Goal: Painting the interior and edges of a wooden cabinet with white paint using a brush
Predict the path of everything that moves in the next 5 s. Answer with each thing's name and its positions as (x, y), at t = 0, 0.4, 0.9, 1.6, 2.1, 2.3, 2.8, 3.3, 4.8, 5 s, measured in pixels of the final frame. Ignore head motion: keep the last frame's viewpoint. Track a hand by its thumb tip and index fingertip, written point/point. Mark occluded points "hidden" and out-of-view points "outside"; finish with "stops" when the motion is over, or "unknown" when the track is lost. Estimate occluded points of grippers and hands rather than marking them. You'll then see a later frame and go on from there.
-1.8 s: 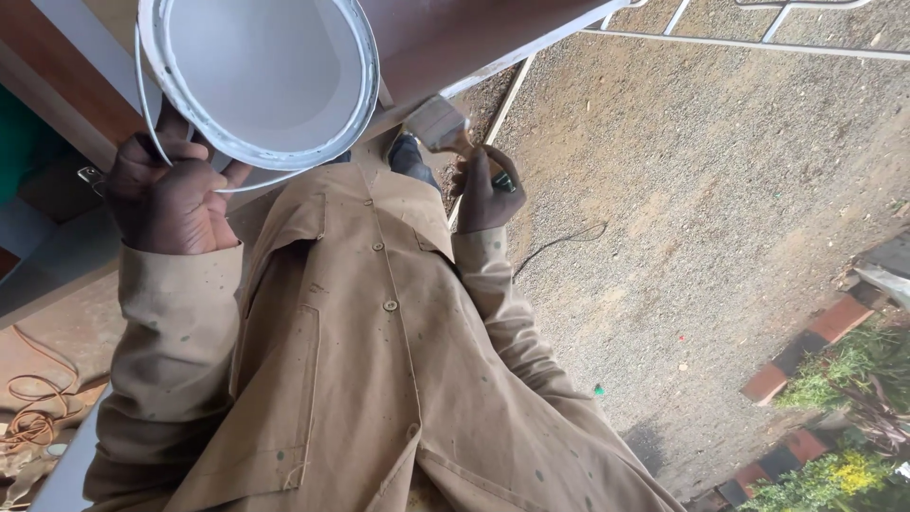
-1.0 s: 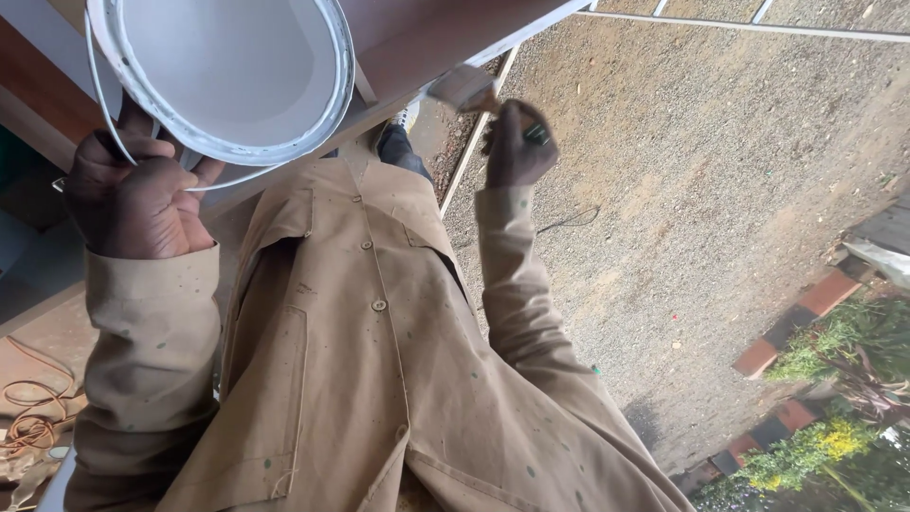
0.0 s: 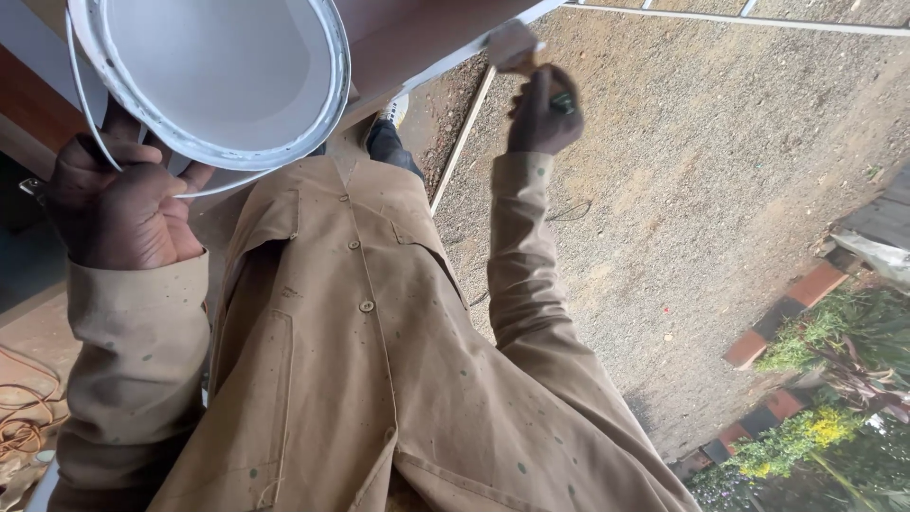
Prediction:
open can of white paint: (213, 57) (217, 54) (218, 57) (231, 56) (237, 67) (247, 67) (269, 84) (282, 87) (214, 115) (180, 120)
wooden-handled paintbrush: (525, 61) (540, 52) (508, 63) (529, 55) (542, 65) (566, 41) (629, 5) (658, 2) (413, 125) (380, 139)
left hand: (169, 189)/(140, 167) (173, 181)/(147, 161) (176, 187)/(150, 166) (192, 183)/(166, 166) (209, 187)/(179, 174) (221, 190)/(192, 179) (247, 215)/(220, 199) (260, 220)/(236, 204) (189, 236)/(161, 226) (149, 231)/(119, 224)
right hand: (546, 77)/(542, 72) (555, 67)/(551, 62) (539, 65)/(533, 60) (559, 59)/(550, 55) (568, 63)/(564, 58) (597, 40)/(587, 40) (663, 6)/(659, 3) (672, 4)/outside (429, 133)/(429, 139) (410, 140)/(408, 143)

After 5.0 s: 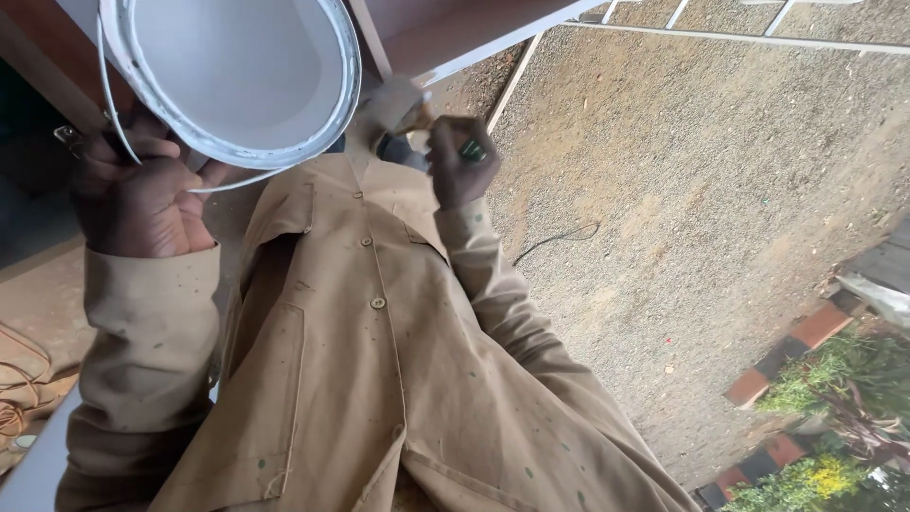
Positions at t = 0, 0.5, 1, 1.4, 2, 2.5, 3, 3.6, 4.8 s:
open can of white paint: (232, 64) (217, 107) (213, 161) (198, 150) (147, 146) (130, 149) (128, 158) (154, 162) (117, 182)
wooden-handled paintbrush: (415, 118) (403, 132) (501, 87) (448, 115) (379, 153) (376, 144) (502, 100) (451, 130) (210, 189)
left hand: (187, 173)/(160, 161) (191, 222)/(161, 207) (191, 277)/(162, 265) (144, 265)/(113, 249) (63, 244)/(45, 229) (62, 256)/(33, 239) (68, 267)/(34, 249) (85, 267)/(61, 250) (71, 271)/(73, 264)
right hand: (444, 121)/(441, 125) (416, 139)/(419, 145) (508, 103)/(500, 107) (467, 123)/(466, 124) (411, 151)/(407, 155) (399, 148)/(394, 150) (510, 105)/(508, 104) (477, 140)/(475, 139) (250, 203)/(265, 190)

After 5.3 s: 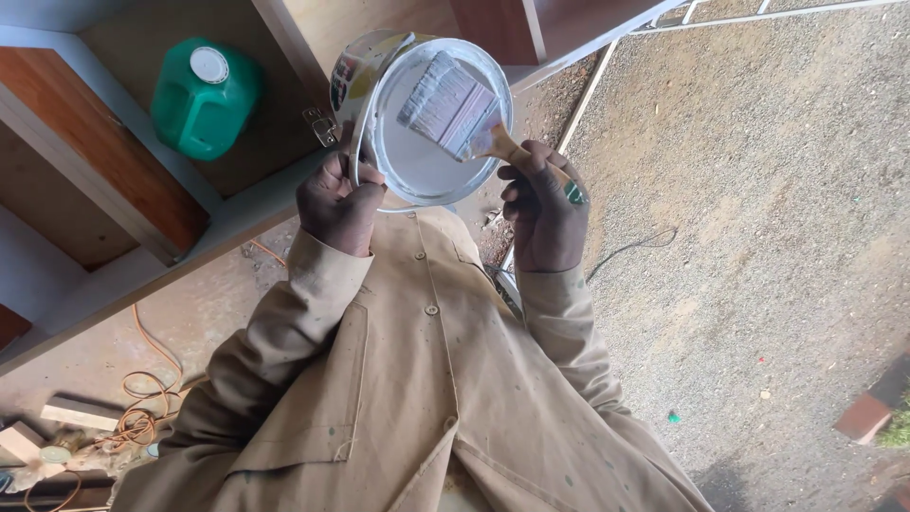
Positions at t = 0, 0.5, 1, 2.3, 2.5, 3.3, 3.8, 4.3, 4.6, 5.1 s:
open can of white paint: (425, 117) (423, 121) (401, 107) (350, 100) (343, 101) (340, 101) (337, 98) (338, 95) (347, 98) (402, 102)
wooden-handled paintbrush: (488, 135) (467, 133) (579, 126) (547, 117) (587, 98) (551, 114) (602, 76) (558, 115) (621, 68) (648, 71)
left hand: (376, 191)/(379, 183) (370, 191)/(370, 182) (354, 185)/(345, 172) (301, 186)/(286, 174) (295, 192)/(279, 178) (294, 194)/(278, 175) (291, 192)/(274, 179) (289, 192)/(275, 175) (297, 188)/(285, 174) (362, 203)/(346, 183)
right hand: (533, 156)/(527, 147) (484, 175)/(488, 165) (620, 155)/(614, 145) (565, 127)/(562, 125) (592, 112)/(594, 110) (571, 116)/(569, 117) (613, 90)/(612, 91) (585, 109)/(581, 114) (643, 79)/(633, 87) (658, 85)/(657, 84)

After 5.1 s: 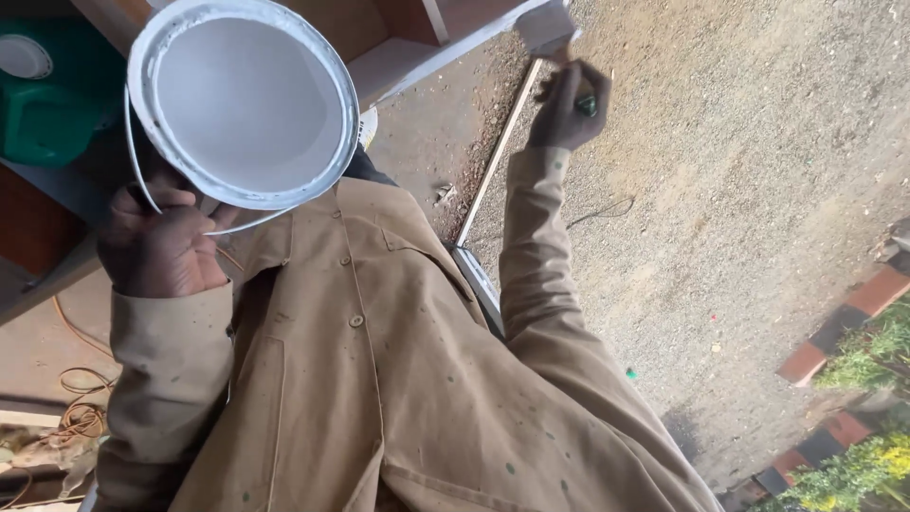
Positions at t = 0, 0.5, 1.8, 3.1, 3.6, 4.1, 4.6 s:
open can of white paint: (243, 102) (272, 107) (111, 156) (152, 170) (166, 172) (188, 167) (131, 156)
wooden-handled paintbrush: (557, 50) (565, 42) (391, 127) (173, 210) (194, 195) (264, 191) (392, 196)
left hand: (206, 223)/(178, 203) (235, 226)/(210, 211) (32, 258)/(18, 242) (101, 255)/(90, 249) (115, 253)/(118, 248) (129, 247)/(132, 241) (90, 243)/(72, 234)
right hand: (568, 66)/(567, 65) (573, 57)/(571, 57) (411, 141)/(404, 143) (185, 212)/(186, 211) (219, 199)/(232, 188) (307, 216)/(312, 199) (418, 222)/(427, 213)

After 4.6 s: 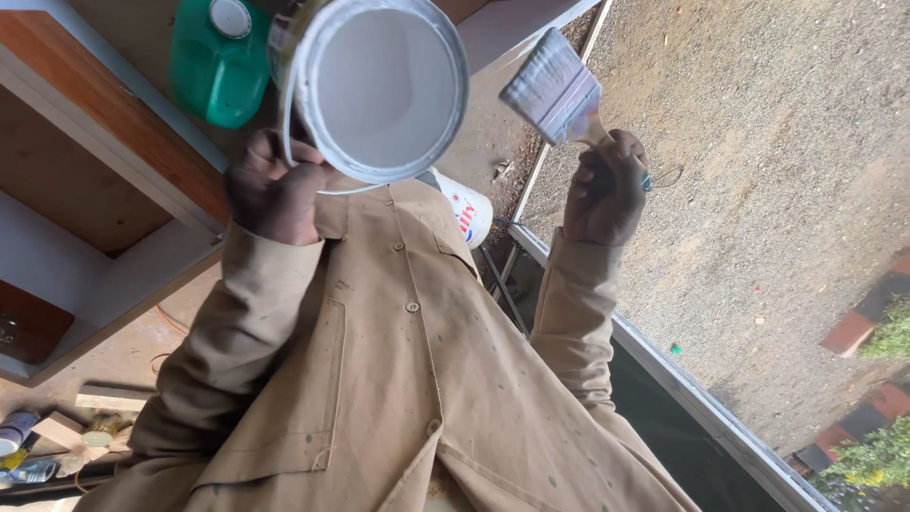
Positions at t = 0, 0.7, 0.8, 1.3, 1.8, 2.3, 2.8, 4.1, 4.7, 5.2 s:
open can of white paint: (373, 85) (315, 78) (320, 78) (325, 72) (327, 72) (329, 74) (334, 81) (350, 93) (353, 101) (355, 93)
wooden-handled paintbrush: (579, 121) (545, 89) (533, 89) (551, 72) (545, 78) (515, 98) (562, 67) (552, 77) (530, 85) (602, 36)
left hand: (331, 170)/(318, 162) (256, 174)/(248, 161) (260, 178)/(253, 162) (271, 174)/(258, 158) (270, 172)/(261, 154) (270, 176)/(263, 159) (276, 186)/(267, 168) (288, 194)/(280, 180) stops
right hand: (610, 141)/(611, 136) (559, 103)/(559, 97) (552, 105)/(549, 100) (566, 86)/(565, 81) (565, 87)/(561, 80) (545, 99)/(541, 96) (576, 76)/(573, 71) (559, 88)/(565, 82) (549, 88)/(543, 87) (611, 49)/(609, 43)

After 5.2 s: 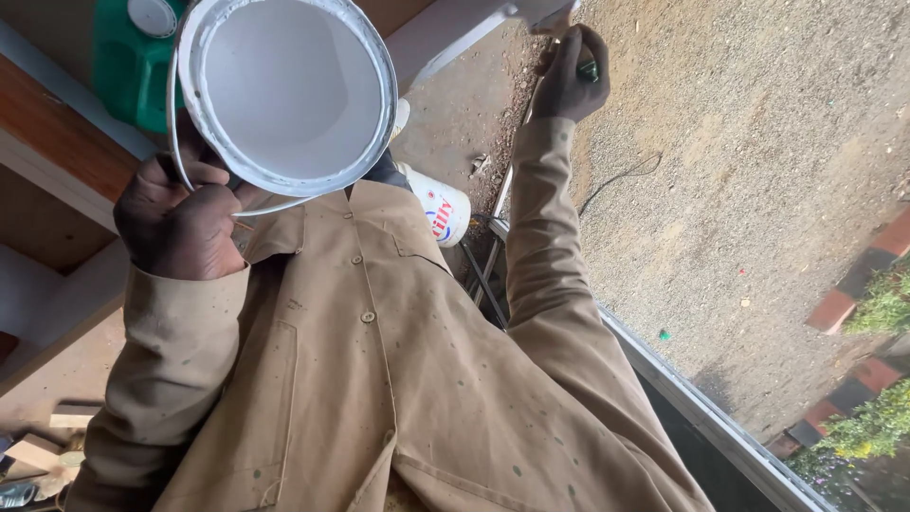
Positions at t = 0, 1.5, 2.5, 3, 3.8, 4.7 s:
open can of white paint: (287, 90) (283, 93) (232, 152) (242, 195) (191, 208) (187, 227)
wooden-handled paintbrush: (557, 23) (484, 74) (453, 92) (485, 86) (448, 117) (233, 230)
left hand: (225, 203)/(213, 185) (224, 205)/(212, 189) (202, 268)/(181, 264) (218, 306)/(193, 300) (147, 303)/(128, 300) (151, 313)/(155, 305)
right hand: (567, 35)/(566, 30) (508, 75)/(495, 76) (473, 104)/(468, 100) (499, 103)/(499, 93) (464, 127)/(468, 117) (235, 224)/(241, 211)

